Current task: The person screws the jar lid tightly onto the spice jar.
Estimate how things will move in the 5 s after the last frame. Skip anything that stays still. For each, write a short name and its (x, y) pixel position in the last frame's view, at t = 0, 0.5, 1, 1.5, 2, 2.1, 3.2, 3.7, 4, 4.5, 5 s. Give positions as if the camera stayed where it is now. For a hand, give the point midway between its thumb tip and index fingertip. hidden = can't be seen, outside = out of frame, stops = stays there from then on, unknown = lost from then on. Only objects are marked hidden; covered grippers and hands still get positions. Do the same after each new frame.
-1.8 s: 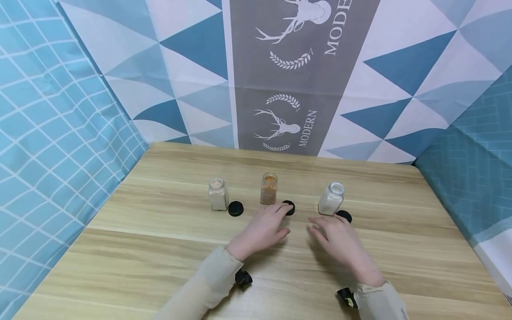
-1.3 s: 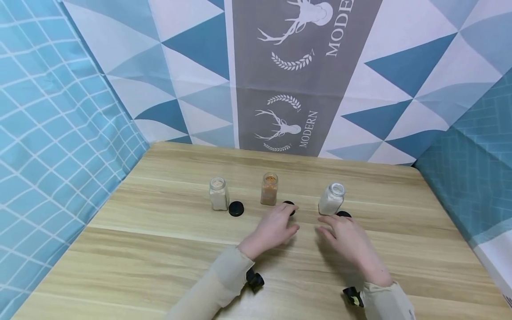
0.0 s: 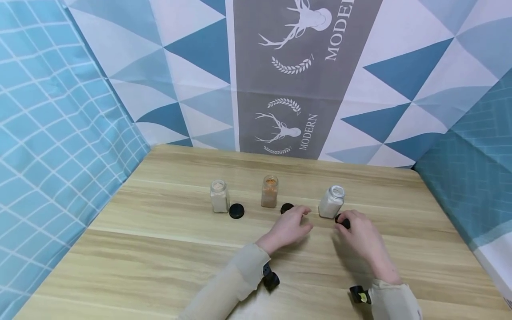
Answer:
black round jar lid: (342, 221) (342, 221) (342, 221) (344, 220) (343, 221) (343, 221) (343, 221) (344, 221) (345, 220) (346, 218) (351, 213)
left hand: (309, 218) (312, 212) (316, 209) (319, 199) (318, 201) (318, 201) stops
right hand: (336, 225) (341, 215) (343, 213) (338, 218) (337, 220) (337, 220) (338, 223) (340, 221) (342, 219) (344, 215) (350, 211)

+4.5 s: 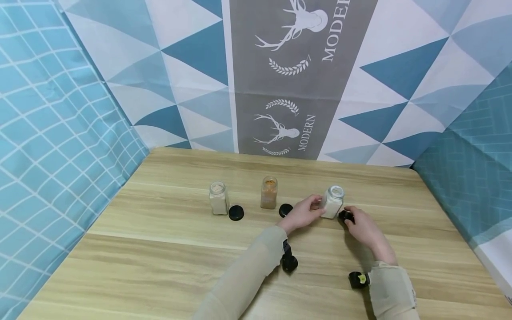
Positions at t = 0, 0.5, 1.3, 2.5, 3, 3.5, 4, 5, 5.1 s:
black round jar lid: (346, 218) (350, 212) (355, 201) (359, 195) (358, 193) (356, 192) (350, 191) (344, 188) (345, 188)
right hand: (344, 215) (350, 211) (354, 198) (358, 191) (359, 189) (358, 188) (352, 188) (347, 187) (347, 188)

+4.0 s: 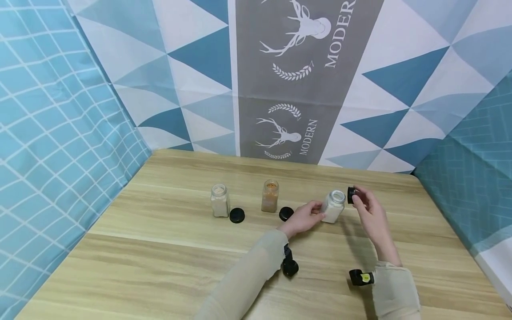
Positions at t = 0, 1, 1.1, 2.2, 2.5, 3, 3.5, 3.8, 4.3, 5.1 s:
black round jar lid: (351, 195) (346, 192) (346, 192) (341, 194) stops
right hand: (353, 192) (348, 191) (348, 192) (343, 194) stops

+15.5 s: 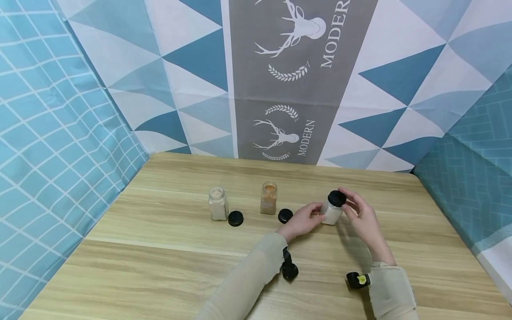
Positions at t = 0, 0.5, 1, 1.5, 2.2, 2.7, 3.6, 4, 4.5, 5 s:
right hand: (339, 198) (339, 199) (337, 198) (338, 198) (342, 195) (347, 193) (339, 195) (332, 189) (318, 187) (306, 191)

